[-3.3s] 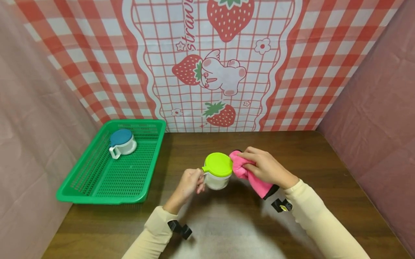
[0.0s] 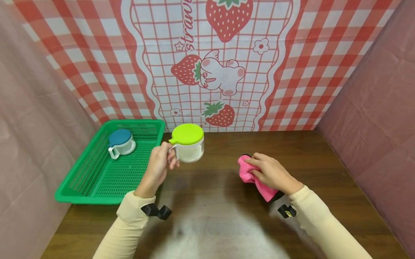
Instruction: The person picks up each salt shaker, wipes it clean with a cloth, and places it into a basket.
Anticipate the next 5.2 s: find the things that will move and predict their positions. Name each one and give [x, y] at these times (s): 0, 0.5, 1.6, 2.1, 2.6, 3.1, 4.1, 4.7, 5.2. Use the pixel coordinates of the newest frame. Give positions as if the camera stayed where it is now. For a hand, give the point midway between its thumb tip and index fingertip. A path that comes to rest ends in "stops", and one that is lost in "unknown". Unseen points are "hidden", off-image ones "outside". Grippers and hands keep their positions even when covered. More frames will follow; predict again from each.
salt shaker with lime green lid: [188, 142] [181, 135] [150, 119] [141, 115] [137, 115] [135, 120] [142, 132] [146, 137] [148, 140]
pink cloth with black edge: [257, 178] [260, 179] [265, 183] stops
left hand: [175, 152] [167, 144] [140, 130] [132, 124] [128, 122] [127, 125] [137, 135] [143, 138] [144, 140]
right hand: [250, 166] [253, 167] [258, 170] stops

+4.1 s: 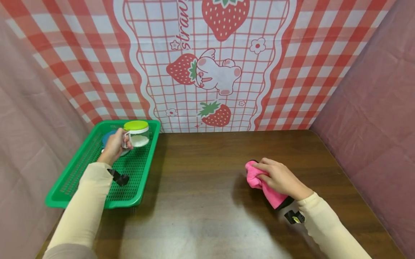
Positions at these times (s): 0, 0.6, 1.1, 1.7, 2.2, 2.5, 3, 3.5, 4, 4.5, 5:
salt shaker with lime green lid: [137, 133] [141, 138] [143, 141] [142, 140] stops
pink cloth with black edge: [265, 185] [265, 185] [264, 185] [265, 186] [266, 186] [267, 186] [266, 186] [265, 187] [264, 189] [260, 193] [256, 196]
left hand: [132, 136] [137, 139] [139, 141] [139, 144] [139, 145] [139, 144] [138, 145] [137, 148] [136, 148] [134, 147] [131, 146]
right hand: [257, 171] [257, 170] [257, 170] [258, 170] [259, 171] [259, 171] [259, 171] [258, 173] [257, 175] [251, 179] [246, 184]

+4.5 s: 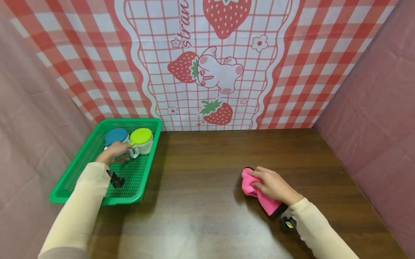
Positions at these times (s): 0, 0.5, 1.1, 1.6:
left hand: [136, 145] [133, 144] [127, 137] [132, 129]
right hand: [253, 178] [248, 183] [243, 190] [250, 188]

